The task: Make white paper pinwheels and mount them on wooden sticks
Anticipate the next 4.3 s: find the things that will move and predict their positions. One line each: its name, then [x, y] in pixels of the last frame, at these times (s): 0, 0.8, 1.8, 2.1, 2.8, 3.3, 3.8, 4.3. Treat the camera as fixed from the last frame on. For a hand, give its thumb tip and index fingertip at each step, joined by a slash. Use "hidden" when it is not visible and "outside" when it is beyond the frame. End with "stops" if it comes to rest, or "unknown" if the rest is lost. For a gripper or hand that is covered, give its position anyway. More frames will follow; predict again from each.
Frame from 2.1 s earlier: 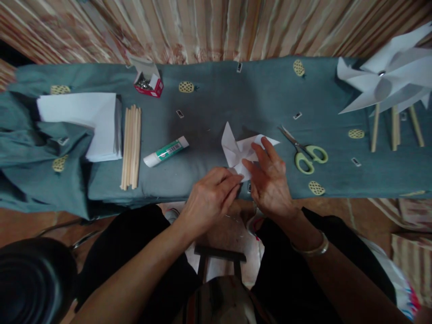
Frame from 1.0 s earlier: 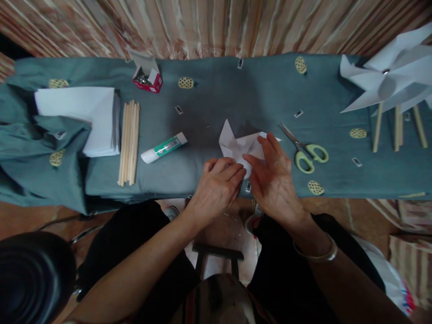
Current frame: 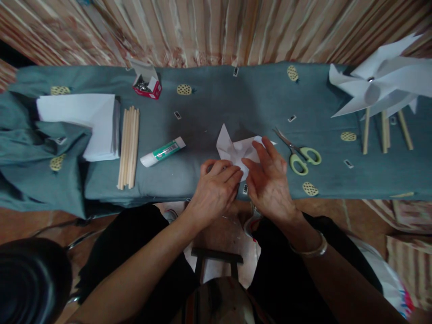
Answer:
white paper pinwheel: [240, 157] [237, 157] [237, 156] [237, 157] [239, 159] [240, 159] [241, 158] [220, 158]
left hand: [240, 182]/[244, 177] [240, 183]/[245, 177] [239, 183]/[244, 177] [241, 184]/[244, 176] [220, 170]/[217, 147] [230, 167]/[215, 131] [231, 167]/[211, 129] [218, 163]/[210, 143]
right hand: [251, 173]/[234, 158] [247, 173]/[230, 158] [250, 175]/[232, 161] [248, 174]/[232, 161] [253, 173]/[243, 156] [252, 167]/[260, 142] [254, 160]/[251, 144] [234, 165]/[232, 143]

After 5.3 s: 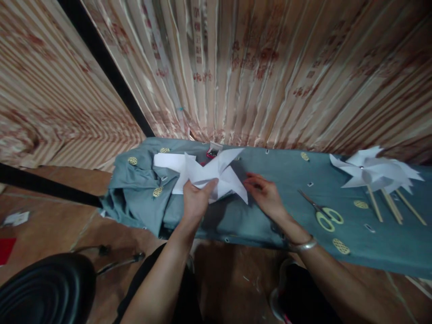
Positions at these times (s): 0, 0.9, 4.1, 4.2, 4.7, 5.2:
white paper pinwheel: [217, 177] [182, 170] [196, 171] [197, 170] [233, 179] [261, 187]
left hand: [218, 178]/[208, 166] [183, 174]/[175, 165] [197, 174]/[190, 166] [198, 174]/[190, 166] [235, 182]/[226, 171] [262, 189]/[254, 182]
right hand: [245, 183]/[242, 183] [213, 152]/[213, 153] [212, 151]/[210, 150] [216, 149]/[212, 147] [278, 192]/[275, 194] [281, 200]/[276, 202]

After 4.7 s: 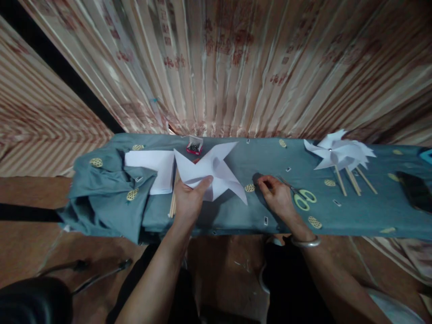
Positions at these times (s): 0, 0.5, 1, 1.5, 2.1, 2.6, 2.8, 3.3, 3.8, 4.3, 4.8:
white paper pinwheel: [213, 174] [241, 178] [241, 180] [246, 182] [248, 185] stops
silver thumbtack: hidden hidden hidden [262, 194] [254, 192] [252, 193] stops
left hand: [214, 176]/[204, 165] [243, 180]/[235, 174] [242, 182]/[234, 173] [247, 186]/[241, 173] [254, 190]/[247, 178] [252, 192]/[247, 179] stops
right hand: [259, 181]/[257, 183] [262, 189]/[258, 190] [262, 195]/[259, 196] [266, 195]/[266, 197] [258, 195]/[257, 197] [256, 196]/[256, 198] stops

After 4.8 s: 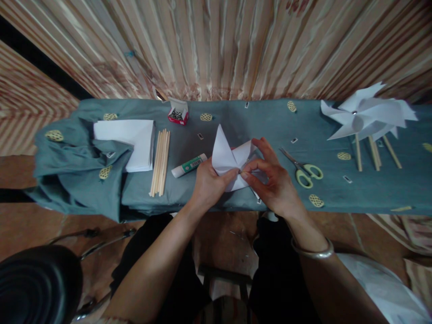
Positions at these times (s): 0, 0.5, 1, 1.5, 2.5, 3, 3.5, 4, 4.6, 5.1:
white paper pinwheel: [235, 164] [236, 164] [238, 163] [243, 169] stops
left hand: [239, 170]/[236, 153] [242, 171]/[237, 157] [239, 168]/[236, 158] [244, 174]/[239, 169] [244, 174]/[236, 174] [244, 176]/[240, 170] [242, 176]/[238, 172] stops
right hand: [242, 174]/[243, 176] [241, 174]/[243, 176] [261, 161]/[271, 138] [247, 174]/[245, 171] [243, 176]/[245, 172] stops

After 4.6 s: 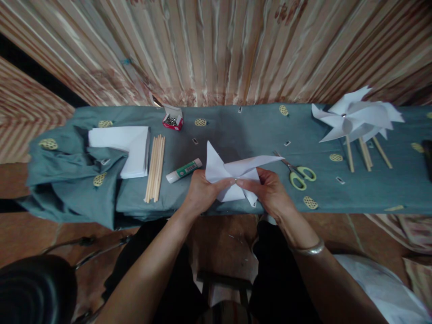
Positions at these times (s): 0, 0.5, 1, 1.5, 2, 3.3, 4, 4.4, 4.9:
white paper pinwheel: [235, 176] [234, 176] [234, 176] [236, 179] [245, 181] [240, 186] [271, 198] [287, 196] [287, 195]
silver thumbtack: [236, 180] [235, 179] [234, 180] [236, 183] [246, 182] [241, 188] hidden hidden hidden
wooden stick: hidden hidden hidden hidden hidden [167, 156] [232, 177] [247, 185] [243, 192]
left hand: [236, 180]/[230, 180] [234, 180]/[230, 177] [235, 182]/[233, 178] [238, 191]/[237, 184] [174, 163]/[178, 159] [162, 168]/[164, 170] [225, 194]/[220, 193] [239, 198]/[231, 202] [236, 202]/[234, 201]
right hand: [236, 182]/[237, 178] [235, 181]/[237, 178] [235, 180]/[238, 180] [236, 184]/[238, 185] [247, 183]/[246, 179] [243, 190]/[245, 188] [276, 196]/[264, 192] [285, 194]/[278, 184] unknown

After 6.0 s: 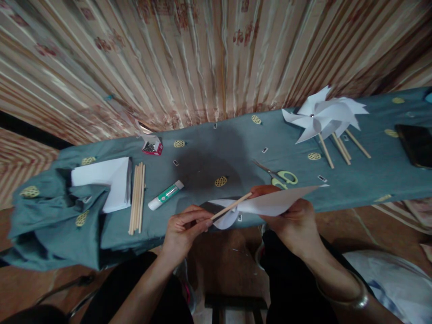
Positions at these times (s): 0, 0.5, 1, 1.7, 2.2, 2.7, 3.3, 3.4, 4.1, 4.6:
white paper pinwheel: [258, 205] [260, 210] [237, 183] [229, 160] [228, 160] [221, 155] [236, 156] [235, 154] [227, 152] [221, 150]
silver thumbtack: hidden hidden [238, 183] [229, 160] [229, 160] [221, 154] [236, 155] [235, 153] [227, 151] [222, 149]
wooden stick: [227, 209] [227, 213] [215, 207] [215, 205] [213, 211] [213, 203] [224, 205] [222, 202] [216, 197] [215, 193]
left hand: [213, 222]/[213, 222] [209, 223]/[211, 221] [215, 215]/[213, 212] [219, 210]/[219, 200] [220, 208]/[220, 198] [219, 207]/[218, 195] [230, 215]/[229, 211] [227, 212]/[227, 208] [221, 210]/[221, 206] [219, 207]/[220, 203]
right hand: [254, 207]/[251, 204] [258, 212]/[250, 204] [252, 195]/[256, 173] [241, 184]/[238, 175] [239, 184]/[239, 179] [222, 198]/[222, 196] [223, 195]/[224, 196] [224, 195]/[224, 199] [251, 177]/[255, 170] [236, 186]/[239, 189]

